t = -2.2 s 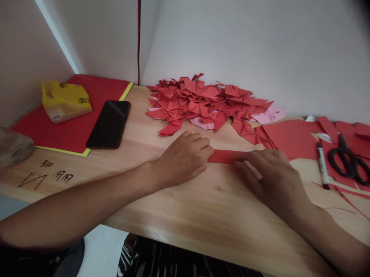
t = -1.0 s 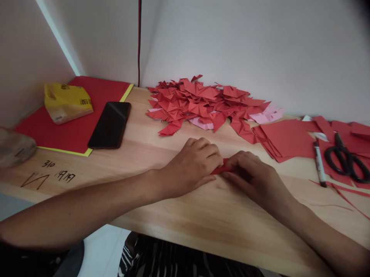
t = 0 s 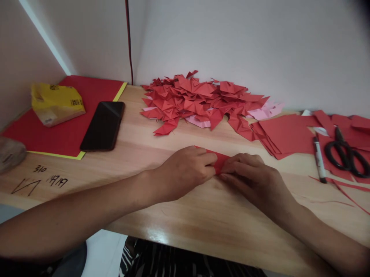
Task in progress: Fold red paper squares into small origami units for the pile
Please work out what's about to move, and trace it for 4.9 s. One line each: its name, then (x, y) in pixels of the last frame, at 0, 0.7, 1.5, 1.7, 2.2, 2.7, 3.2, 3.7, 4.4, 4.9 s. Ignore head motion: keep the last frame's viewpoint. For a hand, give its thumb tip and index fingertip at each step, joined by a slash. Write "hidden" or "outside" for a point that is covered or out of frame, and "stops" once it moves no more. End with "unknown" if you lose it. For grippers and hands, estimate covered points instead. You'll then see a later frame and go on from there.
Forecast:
left hand: (208, 170)/(206, 174) (210, 176)/(211, 174) (209, 177)/(211, 177) (207, 176)/(213, 175) (211, 175)/(211, 174) (208, 176)/(212, 176) (210, 174)/(211, 176) (215, 174)/(212, 173) (211, 173)/(209, 176) (207, 167)/(210, 168)
right hand: (224, 173)/(224, 179) (227, 168)/(227, 171) (227, 167)/(231, 173) (226, 166)/(230, 172) (227, 168)/(230, 173) (228, 167)/(230, 172) (235, 168)/(228, 167) (237, 180)/(222, 174) (237, 182)/(223, 181) (229, 173)/(222, 170)

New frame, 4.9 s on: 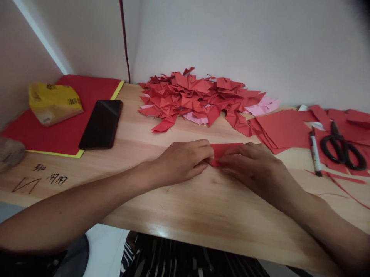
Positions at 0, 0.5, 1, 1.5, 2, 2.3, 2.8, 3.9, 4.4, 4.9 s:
folded red paper: (218, 152) (217, 153) (218, 156) (220, 158) (218, 160) (218, 160) (218, 160) (217, 160) (218, 157) (216, 159)
left hand: (205, 163)/(208, 163) (206, 162)/(210, 161) (209, 159)/(209, 158) (215, 164)/(216, 162) (211, 175)/(217, 173) (213, 179)/(218, 172) (213, 180)/(215, 175) (219, 183)/(225, 175) (217, 182)/(220, 177) (217, 184)/(221, 175)
right hand: (226, 168)/(220, 165) (227, 160)/(222, 162) (227, 153)/(227, 159) (230, 153)/(230, 158) (229, 154)/(228, 160) (229, 154)/(231, 161) (226, 151)/(230, 158) (228, 150)/(227, 154) (222, 198)/(210, 161) (225, 187)/(218, 159)

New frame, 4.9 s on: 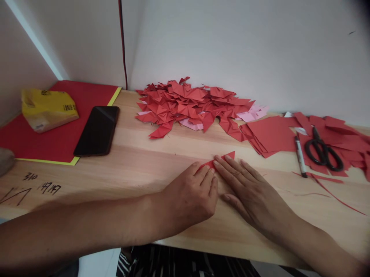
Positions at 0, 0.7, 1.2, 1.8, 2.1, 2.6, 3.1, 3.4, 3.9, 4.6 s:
folded red paper: (212, 164) (211, 165) (226, 162) (224, 164) (224, 162) (224, 162) (225, 164) stops
left hand: (214, 188)/(217, 179) (208, 181)/(206, 183) (211, 184)/(225, 165) (215, 184)/(220, 165) (212, 184)/(222, 167) (212, 185)/(221, 167) (213, 185)/(219, 168) (214, 185)/(217, 170) stops
right hand: (221, 191)/(214, 164) (218, 186)/(213, 164) (213, 187)/(213, 163) (225, 179)/(223, 158) (215, 185)/(213, 161) (214, 186)/(213, 162) (217, 193)/(216, 167) (225, 186)/(226, 167) (231, 184)/(228, 173) (232, 185)/(229, 176)

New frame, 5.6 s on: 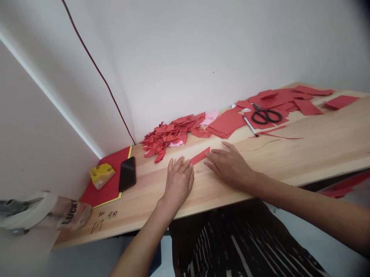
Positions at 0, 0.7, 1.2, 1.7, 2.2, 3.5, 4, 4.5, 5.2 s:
folded red paper: (197, 158) (197, 158) (195, 159) (196, 159) (196, 157) (197, 162) (199, 161) (191, 159) (189, 149)
left hand: (191, 172)/(195, 168) (193, 171)/(196, 168) (193, 172)/(196, 167) (193, 172)/(196, 168) (193, 172)/(196, 168) (193, 168)/(190, 160) (194, 165)/(192, 162) (188, 145)/(185, 143) (185, 147)/(187, 146)
right hand: (206, 160)/(207, 157) (207, 160)/(204, 150) (200, 166)/(197, 154) (199, 171)/(194, 160) (200, 177)/(194, 165) (205, 161)/(206, 158) (207, 160)/(208, 161) (197, 150)/(205, 156) (195, 145)/(195, 148)

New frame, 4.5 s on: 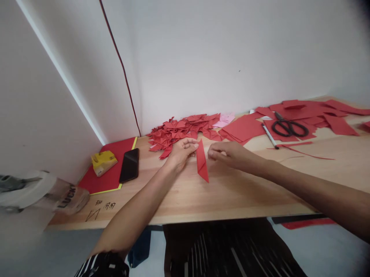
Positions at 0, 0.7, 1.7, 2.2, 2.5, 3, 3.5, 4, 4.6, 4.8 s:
folded red paper: (202, 162) (200, 150) (196, 152) (195, 154) (194, 156) (196, 155) (198, 154) (199, 155) stops
left hand: (201, 146)/(197, 143) (197, 147)/(198, 146) (193, 155)/(195, 144) (193, 154)/(194, 142) (191, 152)/(192, 142) (192, 155)/(194, 143) (193, 154)/(196, 146) (194, 156)/(198, 145) (195, 157)/(203, 144) (196, 157)/(203, 144)
right hand: (210, 153)/(218, 160) (207, 146)/(206, 150) (205, 152)/(198, 154) (207, 153)/(197, 152) (207, 153)/(197, 155) (207, 153)/(197, 151) (204, 151)/(205, 154) (205, 151)/(206, 154) stops

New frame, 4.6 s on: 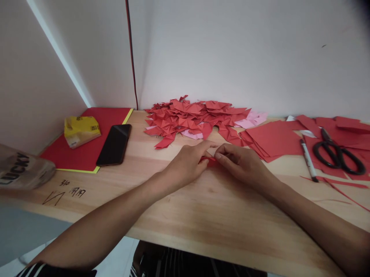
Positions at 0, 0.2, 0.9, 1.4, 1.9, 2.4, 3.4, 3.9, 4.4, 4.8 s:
folded red paper: (211, 161) (211, 161) (211, 162) (214, 164) (216, 167) (216, 172) (215, 174) (215, 153) (215, 157) (213, 156)
left hand: (204, 161)/(221, 147) (205, 162)/(220, 147) (205, 160)/(212, 148) (213, 168)/(216, 160) (211, 169)/(216, 163) (207, 168)/(219, 164) (212, 169)/(217, 163) (211, 151)/(209, 156) (208, 165)/(207, 165) (212, 173)/(214, 160)
right hand: (217, 155)/(219, 163) (219, 156)/(220, 164) (219, 159)/(220, 164) (218, 165)/(220, 173) (218, 164)/(226, 177) (216, 166)/(223, 174) (220, 164)/(222, 173) (221, 153)/(219, 157) (221, 160)/(217, 163) (224, 169)/(210, 157)

